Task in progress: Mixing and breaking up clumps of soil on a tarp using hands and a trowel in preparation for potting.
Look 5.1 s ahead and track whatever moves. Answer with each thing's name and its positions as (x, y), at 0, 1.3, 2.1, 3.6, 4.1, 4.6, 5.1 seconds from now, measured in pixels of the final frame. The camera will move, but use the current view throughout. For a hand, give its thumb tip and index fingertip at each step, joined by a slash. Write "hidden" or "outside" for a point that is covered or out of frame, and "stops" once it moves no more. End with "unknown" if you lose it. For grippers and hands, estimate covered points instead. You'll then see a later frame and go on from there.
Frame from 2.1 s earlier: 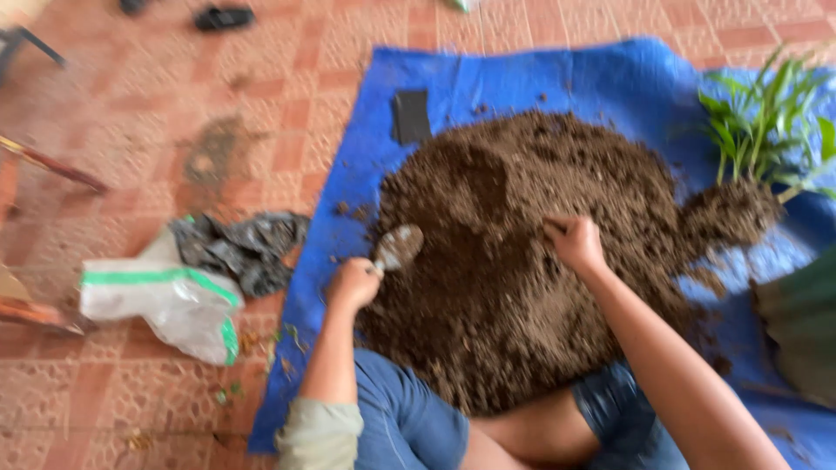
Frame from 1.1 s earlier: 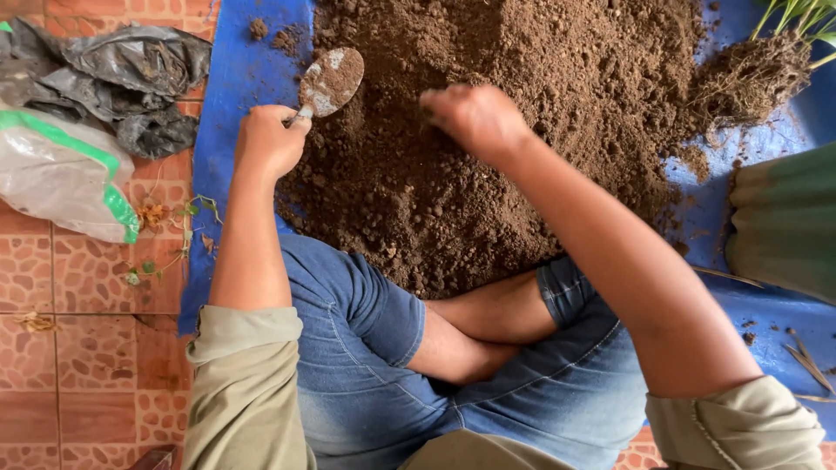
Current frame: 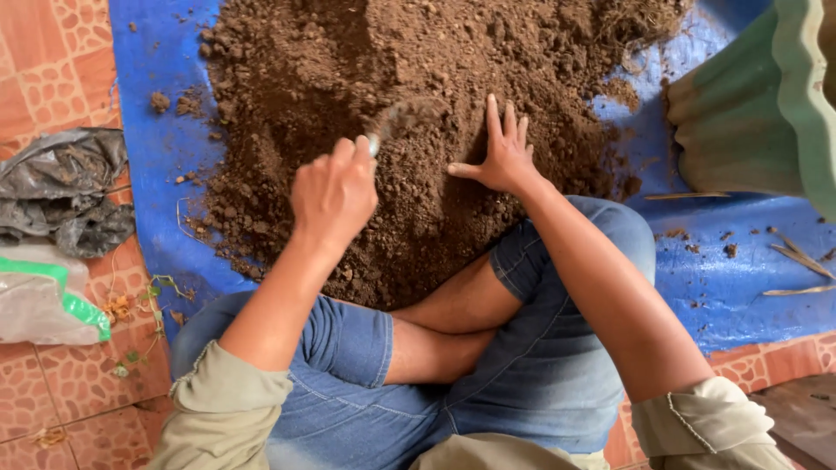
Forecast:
metal garden trowel with blue handle: (392, 121) (356, 162) (328, 248) (346, 86) (411, 90) (333, 169) (277, 68)
left hand: (364, 157)/(360, 138) (320, 194)/(326, 171) (334, 244)/(329, 253) (334, 108)/(331, 94) (375, 108)/(382, 89) (295, 204)/(302, 175) (274, 119)/(252, 103)
right hand: (441, 167)/(490, 94) (451, 184)/(484, 104) (446, 188)/(480, 109) (476, 144)/(503, 100) (449, 182)/(454, 127) (489, 155)/(475, 115) (488, 157)/(482, 124)

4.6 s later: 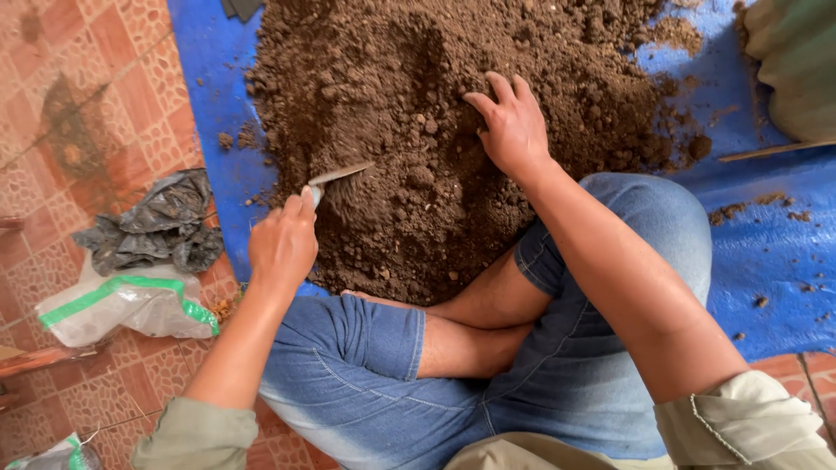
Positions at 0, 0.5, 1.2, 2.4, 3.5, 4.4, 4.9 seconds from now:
metal garden trowel with blue handle: (329, 178) (263, 92) (388, 77) (498, 90) (483, 68) stops
left hand: (298, 217)/(301, 189) (268, 141)/(251, 129) (393, 117)/(384, 102) (405, 165)/(411, 139) (350, 140)/(343, 128) (296, 49)/(294, 48) (277, 38)/(284, 9)
right hand: (495, 131)/(470, 92) (498, 132)/(485, 99) (479, 102)/(479, 81) (474, 124)/(472, 127) (476, 118)/(472, 125) (476, 123)/(474, 128) (475, 125)/(473, 133)

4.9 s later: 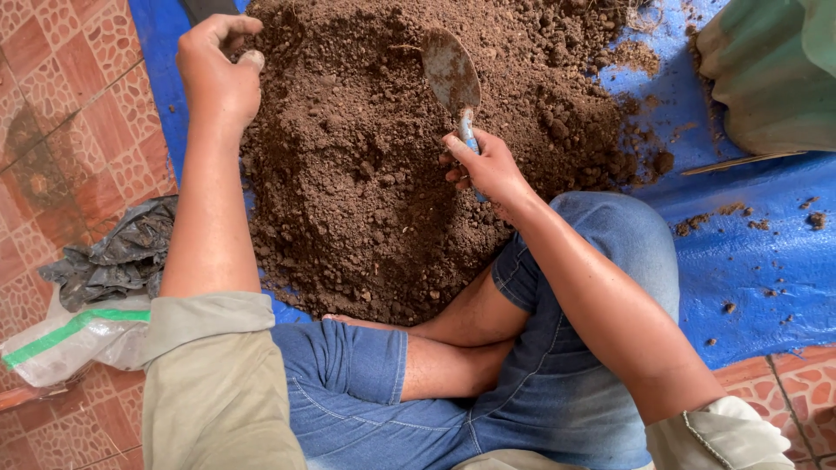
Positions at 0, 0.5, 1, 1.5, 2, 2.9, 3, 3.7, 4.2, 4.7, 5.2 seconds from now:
metal garden trowel with blue handle: (456, 91) (484, 62) (532, 45) (528, 41) (532, 34) outside outside outside outside (431, 82) (377, 87)
left hand: (252, 59)/(259, 31) (295, 185)/(284, 164) (485, 238)/(495, 231) (440, 206)/(437, 172) (415, 180)/(421, 171) (417, 176)/(382, 138) (417, 174)/(382, 136) (425, 175)/(391, 138) (429, 176)/(397, 141) stops
right hand: (448, 141)/(447, 149) (491, 105)/(480, 114) (532, 92)/(516, 100) (524, 88)/(512, 87) (529, 83)/(518, 84) (627, 34)/(628, 44) (667, 39)/(668, 51) (558, 17)/(552, 49) (493, 28)/(496, 30) (454, 114)/(478, 110) (401, 104)/(429, 100)

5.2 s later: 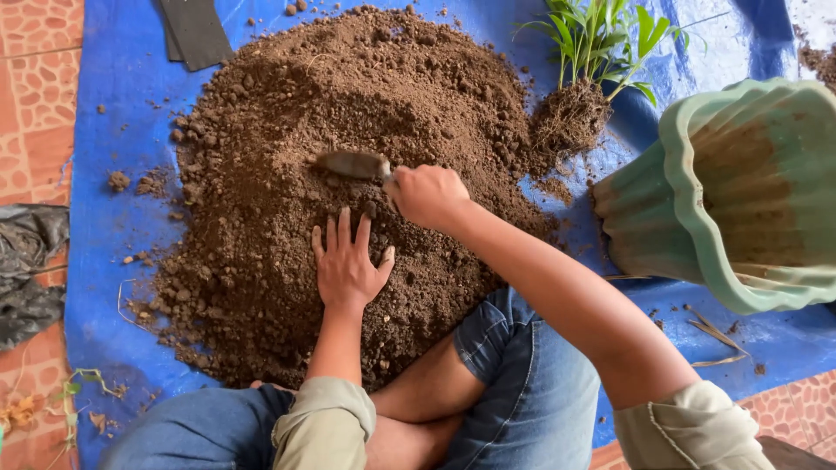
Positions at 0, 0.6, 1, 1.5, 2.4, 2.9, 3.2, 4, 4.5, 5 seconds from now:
metal garden trowel with blue handle: (366, 167) (408, 156) (499, 146) (503, 151) (529, 146) (589, 255) (531, 240) (488, 180) (449, 199) (449, 190)
left hand: (394, 251)/(366, 215) (389, 255)/(357, 219) (387, 248)/(358, 220) (384, 248)/(356, 220) (383, 246)/(356, 219) (385, 249)/(359, 217) (382, 251)/(357, 217) (380, 255)/(357, 223) (381, 256)/(359, 223) (376, 246)/(352, 216)
right hand: (388, 188)/(405, 190) (433, 190)/(438, 206) (500, 181)/(493, 193) (501, 185)/(493, 197) (533, 179)/(519, 186) (602, 281)/(591, 289) (542, 251)/(533, 265) (496, 216)/(501, 203) (468, 243)/(470, 223) (458, 239)/(455, 226)

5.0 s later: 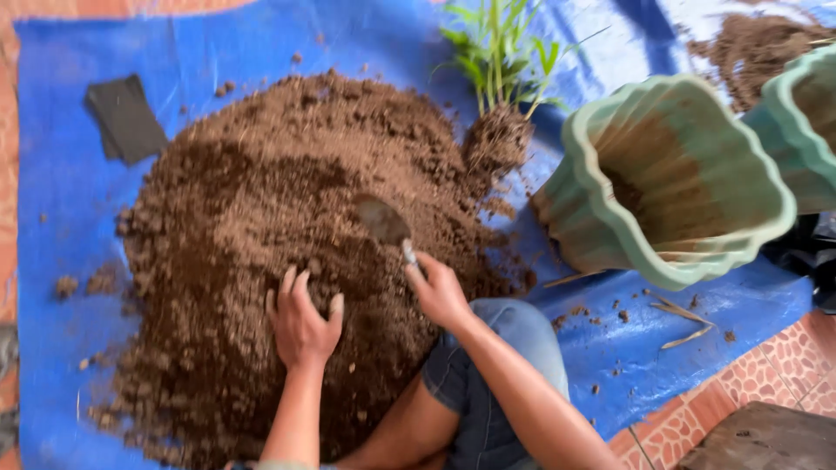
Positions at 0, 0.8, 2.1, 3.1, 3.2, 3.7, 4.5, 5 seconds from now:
metal garden trowel with blue handle: (391, 231) (402, 227) (402, 217) (404, 219) (404, 219) (437, 196) (552, 291) (475, 284)
left hand: (335, 298)/(305, 273) (294, 294)/(300, 277) (342, 294)/(307, 262) (341, 296)/(307, 266) (341, 296)/(307, 267) (343, 295)/(310, 265) (335, 302)/(309, 269) (336, 299)/(307, 266)
right hand: (408, 274)/(405, 262) (416, 264)/(415, 253) (418, 256)/(416, 247) (418, 258)/(416, 248) (418, 258)/(416, 249) (447, 241)/(440, 243) (565, 322)/(556, 328) (489, 289)/(482, 294)

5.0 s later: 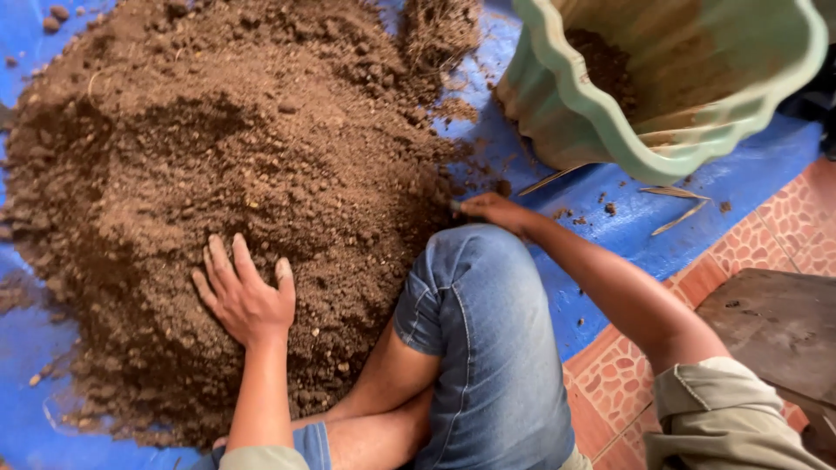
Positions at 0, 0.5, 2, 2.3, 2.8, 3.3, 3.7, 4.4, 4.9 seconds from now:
metal garden trowel with blue handle: (447, 204) (391, 168) (321, 181) (326, 182) (321, 184) (319, 186) (324, 182) (344, 164) (339, 169)
left hand: (282, 262)/(234, 235) (283, 266)/(239, 240) (253, 249)/(250, 228) (184, 250)/(173, 234) (153, 242)/(151, 221) (198, 228)/(190, 216) (215, 219)/(224, 202) (319, 205)/(324, 204) (229, 280)/(227, 263)
right hand: (462, 207)/(457, 212) (423, 173)/(417, 181) (360, 231)/(354, 205) (363, 231)/(358, 208) (360, 231)/(358, 205) (355, 234)/(355, 209) (358, 230)/(359, 205) (372, 216)/(374, 194) (370, 218)/(363, 199)

